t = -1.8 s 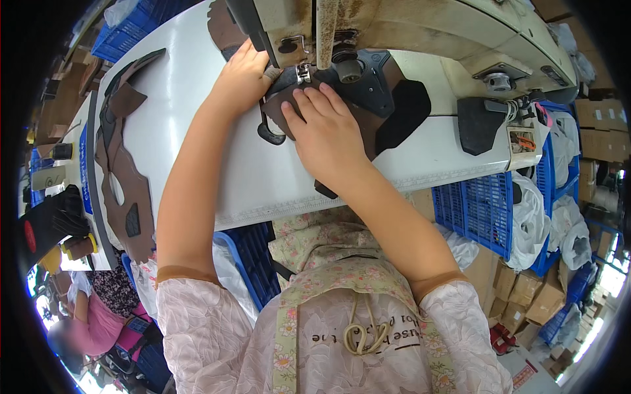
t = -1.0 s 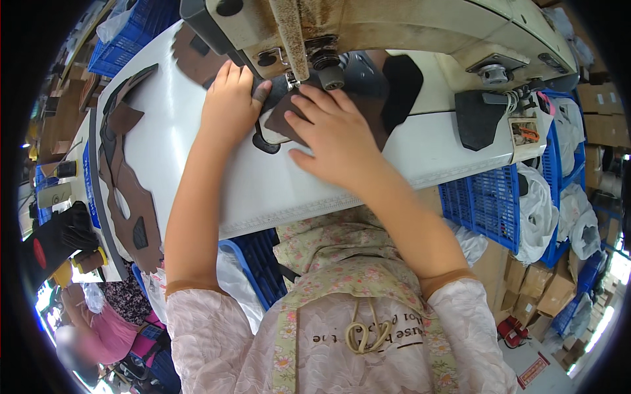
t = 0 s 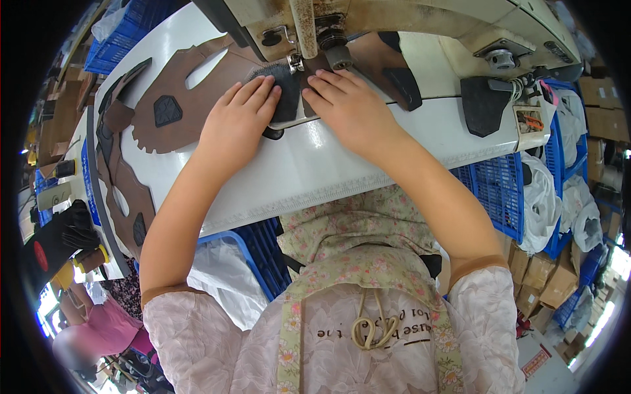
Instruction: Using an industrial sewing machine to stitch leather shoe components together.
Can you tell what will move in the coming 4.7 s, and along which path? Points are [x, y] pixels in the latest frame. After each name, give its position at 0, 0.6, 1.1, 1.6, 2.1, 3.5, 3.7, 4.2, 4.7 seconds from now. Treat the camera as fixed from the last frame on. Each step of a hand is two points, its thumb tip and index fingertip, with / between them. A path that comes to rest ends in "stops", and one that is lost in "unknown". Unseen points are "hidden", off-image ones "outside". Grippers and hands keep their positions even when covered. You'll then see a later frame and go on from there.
brown leather shoe upper with black patches: [266, 84] [270, 83] [266, 79] [259, 75] [251, 69] [227, 67] stops
left hand: [252, 117]/[276, 86] [251, 118]/[274, 94] [252, 114]/[278, 89] [256, 124]/[284, 96] [261, 114]/[286, 87] [269, 90]/[289, 69] [268, 91]/[288, 71] [268, 90]/[282, 74] [265, 90]/[282, 73]
right hand: [324, 111]/[313, 91] [327, 107]/[315, 95] [328, 105]/[316, 93] [331, 105]/[319, 95] [328, 88]/[318, 83] [327, 70]/[323, 63] [327, 71]/[323, 63] [325, 72]/[317, 66] [325, 73]/[317, 66]

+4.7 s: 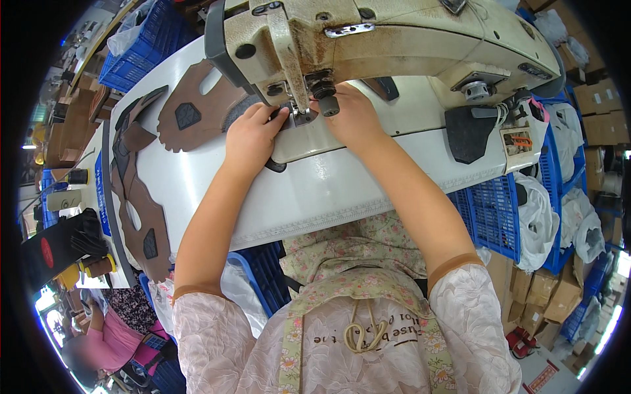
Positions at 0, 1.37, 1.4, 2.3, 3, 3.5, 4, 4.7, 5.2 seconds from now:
brown leather shoe upper with black patches: [234, 103] [233, 106] [233, 106] [228, 105] [230, 114] [228, 120] [220, 144] [208, 134] [187, 140]
orange thread snips: [521, 143] [521, 143] [521, 143] [521, 143] [517, 144] [529, 150] [259, 151] [312, 166] [270, 141]
left hand: [271, 125]/[286, 111] [266, 124]/[283, 109] [265, 124]/[282, 110] [260, 124]/[280, 105] [245, 122]/[264, 98] [260, 125]/[270, 100] [299, 129]/[294, 115] [272, 123]/[265, 101] [239, 140]/[233, 114]
right hand: [323, 111]/[317, 105] [472, 95]/[470, 79] [512, 83]/[512, 68] [547, 82]/[549, 84] [517, 138]/[515, 127] [533, 137]/[527, 134] [262, 159]/[273, 93] [292, 171]/[296, 126] [268, 115]/[254, 131]

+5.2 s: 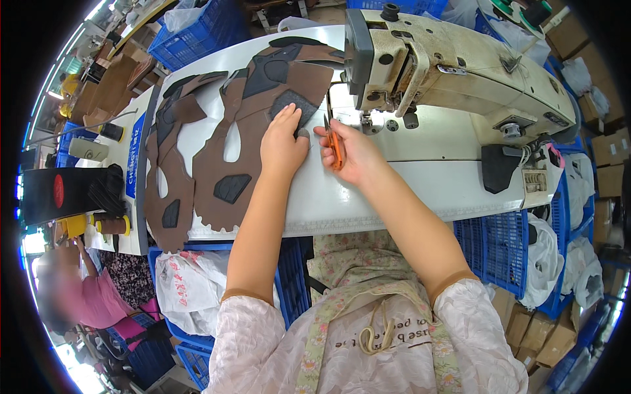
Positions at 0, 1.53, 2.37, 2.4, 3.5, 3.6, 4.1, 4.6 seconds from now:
brown leather shoe upper with black patches: [264, 118] [226, 120] [279, 134] stops
orange thread snips: [334, 143] [528, 183] [534, 187] stops
left hand: [298, 137]/[297, 111] [263, 126]/[267, 105] [446, 218]/[464, 212] [453, 215]/[474, 210] [456, 219]/[476, 209] [462, 220]/[477, 208] [455, 219]/[472, 208] [456, 222]/[472, 210]
right hand: [333, 120]/[316, 132] [519, 187]/[521, 175] [530, 261]/[528, 258] [526, 260]/[524, 257] [520, 255]/[525, 246] [522, 258]/[529, 250] [527, 245]/[536, 244] [531, 244]/[540, 243]

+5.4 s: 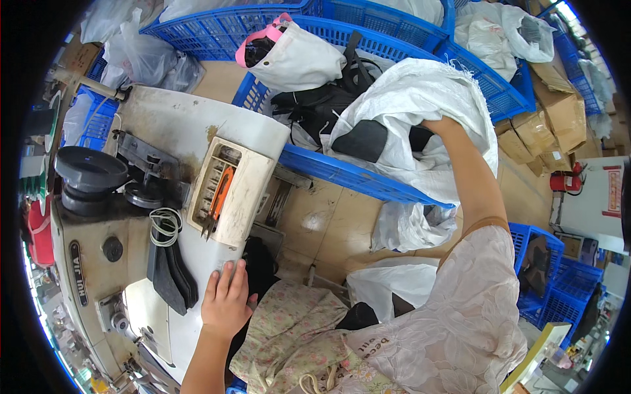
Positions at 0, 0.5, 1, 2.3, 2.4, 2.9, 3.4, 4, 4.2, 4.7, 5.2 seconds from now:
stack of black leather pieces: [420, 138] [456, 153] [312, 295] [213, 366] [214, 366] [214, 370] [214, 374] stops
left hand: [250, 295]/[244, 271] [251, 289]/[244, 267] [294, 318]/[276, 258] [224, 385]/[221, 342] [227, 386]/[221, 344] [226, 388]/[217, 353] [228, 388]/[221, 353] [228, 393]/[216, 356] [228, 393]/[215, 358] [229, 392]/[216, 358] [226, 392]/[213, 362]
right hand: [415, 117]/[421, 96] [447, 155]/[457, 129] [301, 310]/[297, 253] [219, 372]/[198, 354] [219, 371]/[203, 353] [217, 373]/[209, 357] [214, 376]/[200, 367] [216, 371]/[206, 358] [215, 375]/[207, 362] [216, 375]/[211, 366] [210, 372]/[206, 367]

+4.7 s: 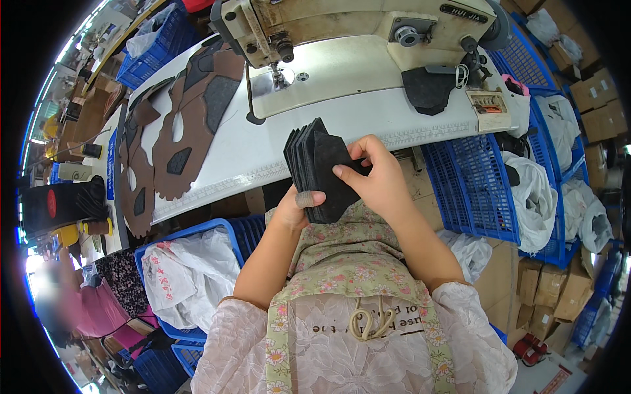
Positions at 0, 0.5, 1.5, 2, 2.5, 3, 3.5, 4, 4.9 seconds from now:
stack of black leather pieces: [319, 171] [312, 170] [304, 163] [311, 164] [298, 165] [295, 164] [292, 164] [280, 165] [338, 186]
left hand: [322, 199]/[335, 164] [311, 196]/[326, 163] [298, 196]/[324, 159] [312, 191]/[335, 160] [299, 189]/[326, 160] [296, 185]/[323, 158] [291, 185]/[315, 158] [279, 184]/[310, 157] [322, 210]/[355, 185]
right hand: [338, 169]/[354, 156] [369, 154]/[385, 145] [314, 195]/[320, 165] [322, 192]/[325, 166] [310, 191]/[312, 166] [302, 188]/[305, 165] unknown

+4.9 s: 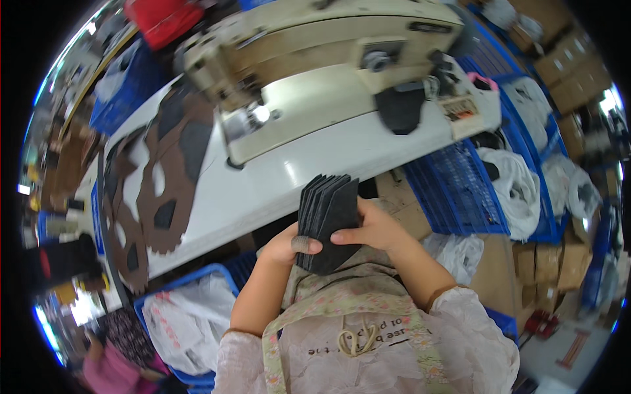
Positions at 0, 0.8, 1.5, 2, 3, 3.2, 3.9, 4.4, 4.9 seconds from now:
brown leather shoe upper with black patches: [177, 158] [177, 158] [177, 158] [177, 158] [177, 158] [178, 164] [159, 145] [178, 251] [288, 254]
stack of black leather pieces: [327, 222] [455, 61] hidden hidden hidden hidden hidden hidden hidden
single black leather piece: hidden hidden hidden hidden [526, 109] [531, 134] [495, 145] [255, 153] [306, 198]
left hand: [317, 249]/[343, 216] [323, 199]/[323, 155] [336, 210]/[338, 154] [338, 207]/[342, 152] [238, 180]/[236, 175] [176, 132]/[176, 118] [125, 86]/[122, 79] [161, 248]/[150, 227] [285, 260]/[278, 240]
right hand: [332, 242]/[325, 196] [458, 50]/[456, 49] [445, 56]/[443, 50] [450, 50]/[449, 46] [534, 104]/[535, 96] [539, 130]/[540, 122] [506, 138]/[508, 124] [285, 201]/[274, 164] [330, 218]/[335, 210]

